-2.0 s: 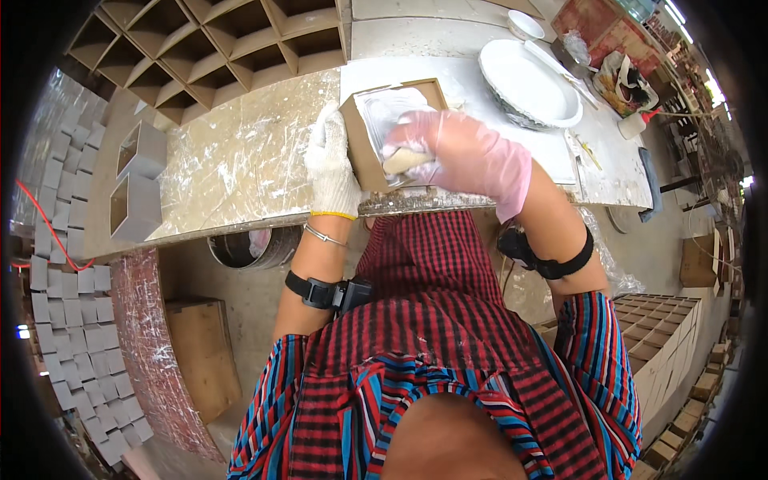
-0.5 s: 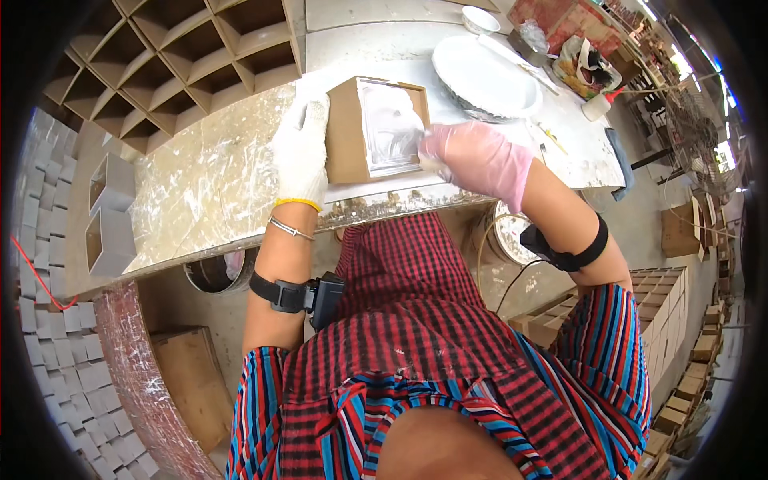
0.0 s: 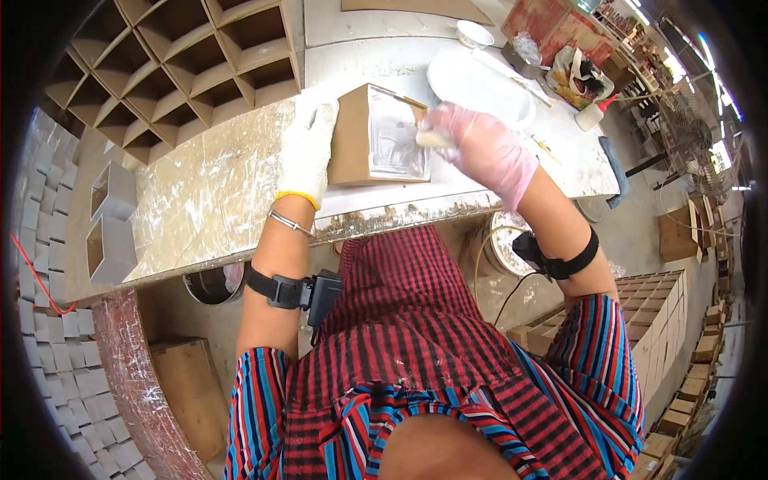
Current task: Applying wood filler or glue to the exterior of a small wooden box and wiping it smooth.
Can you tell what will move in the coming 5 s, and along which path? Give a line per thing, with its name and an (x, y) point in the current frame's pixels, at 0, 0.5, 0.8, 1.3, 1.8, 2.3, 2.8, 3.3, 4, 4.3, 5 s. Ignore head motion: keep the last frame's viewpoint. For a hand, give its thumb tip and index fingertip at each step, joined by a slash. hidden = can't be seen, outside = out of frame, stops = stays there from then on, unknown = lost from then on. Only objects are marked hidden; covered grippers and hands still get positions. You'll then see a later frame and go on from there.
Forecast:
small open wooden box: (377, 134) (379, 130) (384, 134) (388, 135) (385, 132) (378, 131) (332, 154) (337, 167) (351, 153) (345, 153) (347, 139)
beige wiping rag: (432, 139) (418, 112) (436, 122) (440, 135) (435, 122) (448, 111) hidden hidden (403, 151) stops
left hand: (331, 103)/(332, 98) (341, 98)/(332, 102) (351, 96)/(339, 96) (359, 96)/(350, 97) (354, 94)/(343, 96) (336, 103)/(329, 105) (273, 150)/(290, 143) (281, 150)/(296, 142) (286, 151)/(293, 145) (288, 148)/(297, 141) (293, 151)/(302, 145)
right hand: (439, 149)/(427, 129) (429, 110)/(421, 104) (448, 122)/(444, 120) (451, 146)/(436, 136) (441, 132)/(431, 109) (453, 125)/(446, 100) (391, 134)/(382, 105) (316, 110)/(292, 106) (386, 105)/(362, 91) (335, 117)/(325, 90) (359, 194)/(314, 192)

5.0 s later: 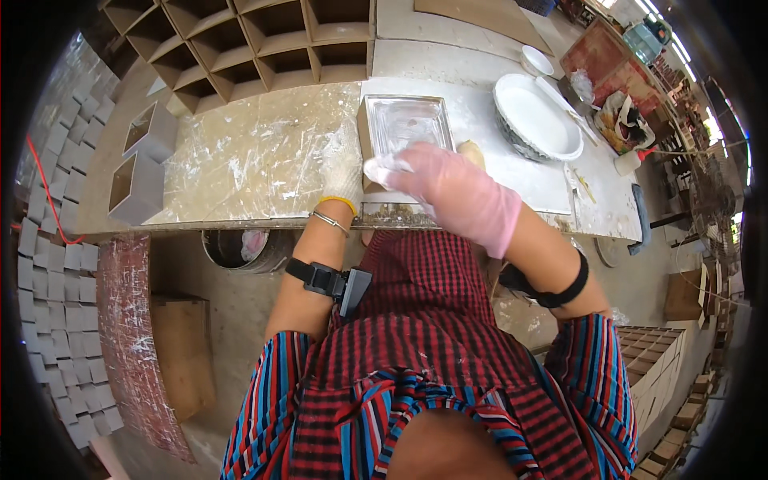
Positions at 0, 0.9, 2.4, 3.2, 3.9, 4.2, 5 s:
small open wooden box: (404, 134) (395, 139) hidden (402, 150) stops
beige wiping rag: (470, 154) (470, 154) (470, 154) (470, 154) (478, 153) (486, 111) (440, 109)
left hand: (350, 134)/(359, 130) (338, 122)/(357, 120) unknown
right hand: (421, 187)/(381, 174) (465, 195)/(446, 171) (420, 220)/(395, 192) (471, 150)/(479, 124) (479, 171)/(477, 152) (474, 141)/(472, 109) (435, 151)/(442, 113)

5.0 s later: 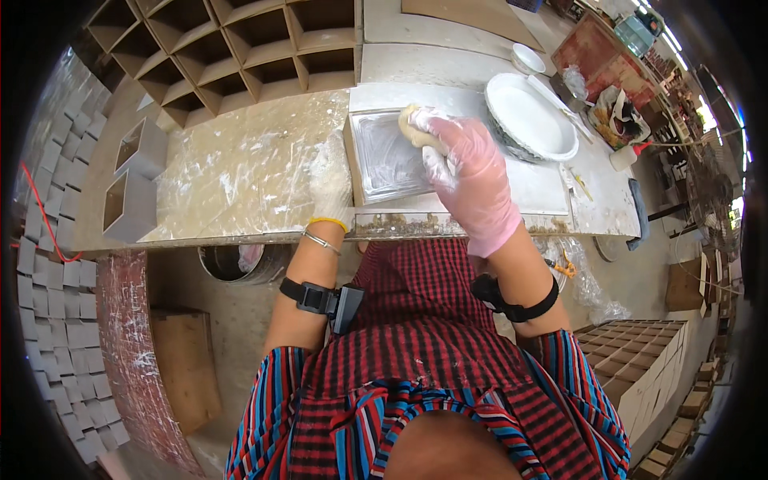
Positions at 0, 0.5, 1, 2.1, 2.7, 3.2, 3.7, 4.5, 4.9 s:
small open wooden box: (390, 156) (376, 161) (378, 161) (392, 149) (389, 156) (389, 155) (367, 155) (413, 172) (417, 169)
beige wiping rag: (418, 128) (373, 121) (375, 119) (405, 184) (407, 146) (429, 195) (518, 168) (478, 127) (503, 194)
left hand: (328, 143)/(345, 138) (332, 139)/(348, 134) (333, 142)/(347, 135) (327, 140)/(346, 134) (330, 140)/(344, 136) (329, 142)/(347, 137) (349, 115)/(335, 81) (423, 221)/(423, 177) (427, 223)/(427, 183)
right hand: (423, 159)/(428, 121) (376, 143)/(380, 108) (375, 133)/(380, 101) (414, 194)/(391, 167) (416, 151)/(401, 126) (432, 191)/(416, 169) (518, 156)/(493, 139) (458, 131)/(460, 112) (478, 200)/(476, 183)

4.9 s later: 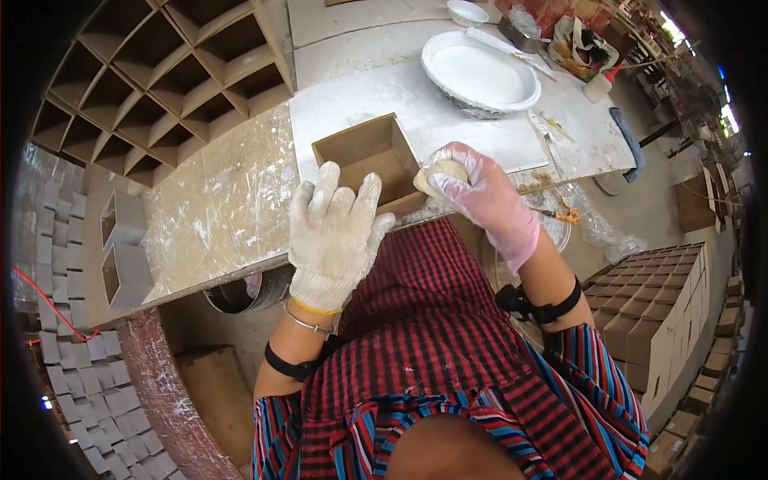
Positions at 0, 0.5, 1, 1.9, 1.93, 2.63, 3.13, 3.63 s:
beige wiping rag: (440, 175) (359, 204) (358, 192) (447, 169) (449, 163) (326, 133) (321, 133) (323, 126)
left hand: (387, 219)/(373, 178) (373, 221)/(337, 160) (373, 220)/(326, 158) (372, 216)/(319, 158) (373, 217)/(323, 159) (434, 236)/(444, 205) (437, 244)/(444, 208) (431, 236)/(436, 189)
right hand: (436, 180)/(430, 162) (356, 211)/(346, 190) (355, 202)/(337, 177) (444, 180)/(434, 159) (445, 174)/(435, 150) (332, 151)/(311, 136) (332, 151)/(302, 135) (328, 133)/(309, 113)

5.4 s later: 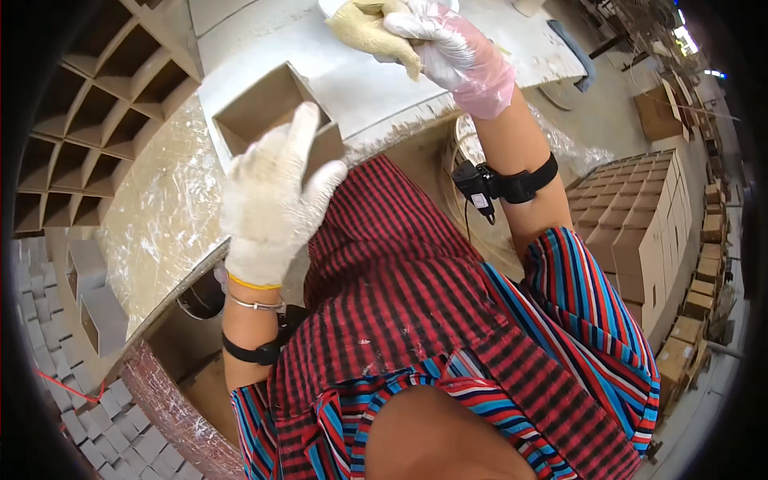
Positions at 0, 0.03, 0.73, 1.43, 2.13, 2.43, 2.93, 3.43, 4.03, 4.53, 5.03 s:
beige wiping rag: (374, 32) (404, 35) (311, 198) (325, 198) (327, 200) (325, 194) (340, 182) (324, 197) (321, 200) (324, 196) (327, 189)
left hand: (339, 167)/(313, 106) (340, 165)/(312, 101) (54, 228)/(60, 159) (39, 241)/(45, 150) (51, 211)/(66, 119) (66, 197)/(82, 124) (85, 188)/(100, 132) (89, 198)/(100, 143) (65, 223)/(72, 166) (40, 246)/(51, 156) (35, 257)/(50, 146)
right hand: (420, 21)/(387, 11) (433, 27)/(400, 12) (413, 100)/(389, 85) (414, 109)/(391, 92) (409, 119)/(389, 104) (402, 119)/(386, 107) (404, 120)/(387, 104) (397, 127)/(380, 108) (397, 127)/(379, 111) (400, 125)/(384, 109) (402, 123)/(386, 107)

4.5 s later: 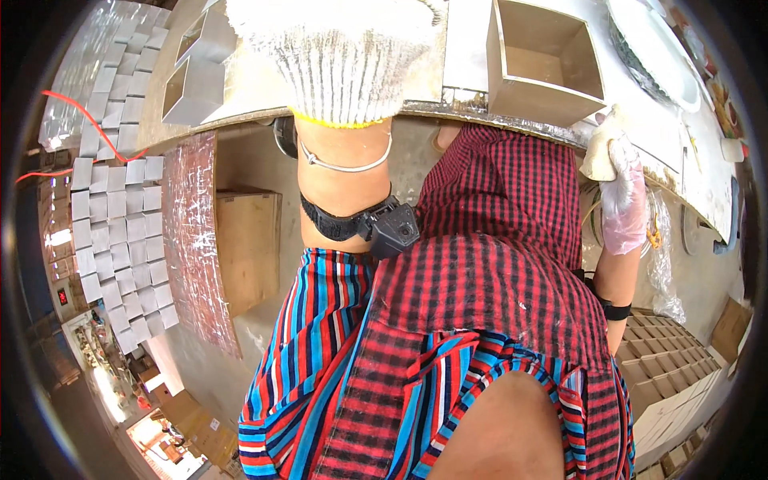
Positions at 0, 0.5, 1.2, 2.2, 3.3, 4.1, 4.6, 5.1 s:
beige wiping rag: (602, 146) (602, 143) (641, 84) (609, 93) hidden hidden hidden hidden
right hand: (615, 144)/(609, 121) (616, 144)/(610, 120) (598, 95)/(612, 77) (635, 158)/(640, 144) (561, 166)/(535, 151) (582, 151)/(532, 149) (489, 148)/(465, 148) (484, 183)/(466, 158)

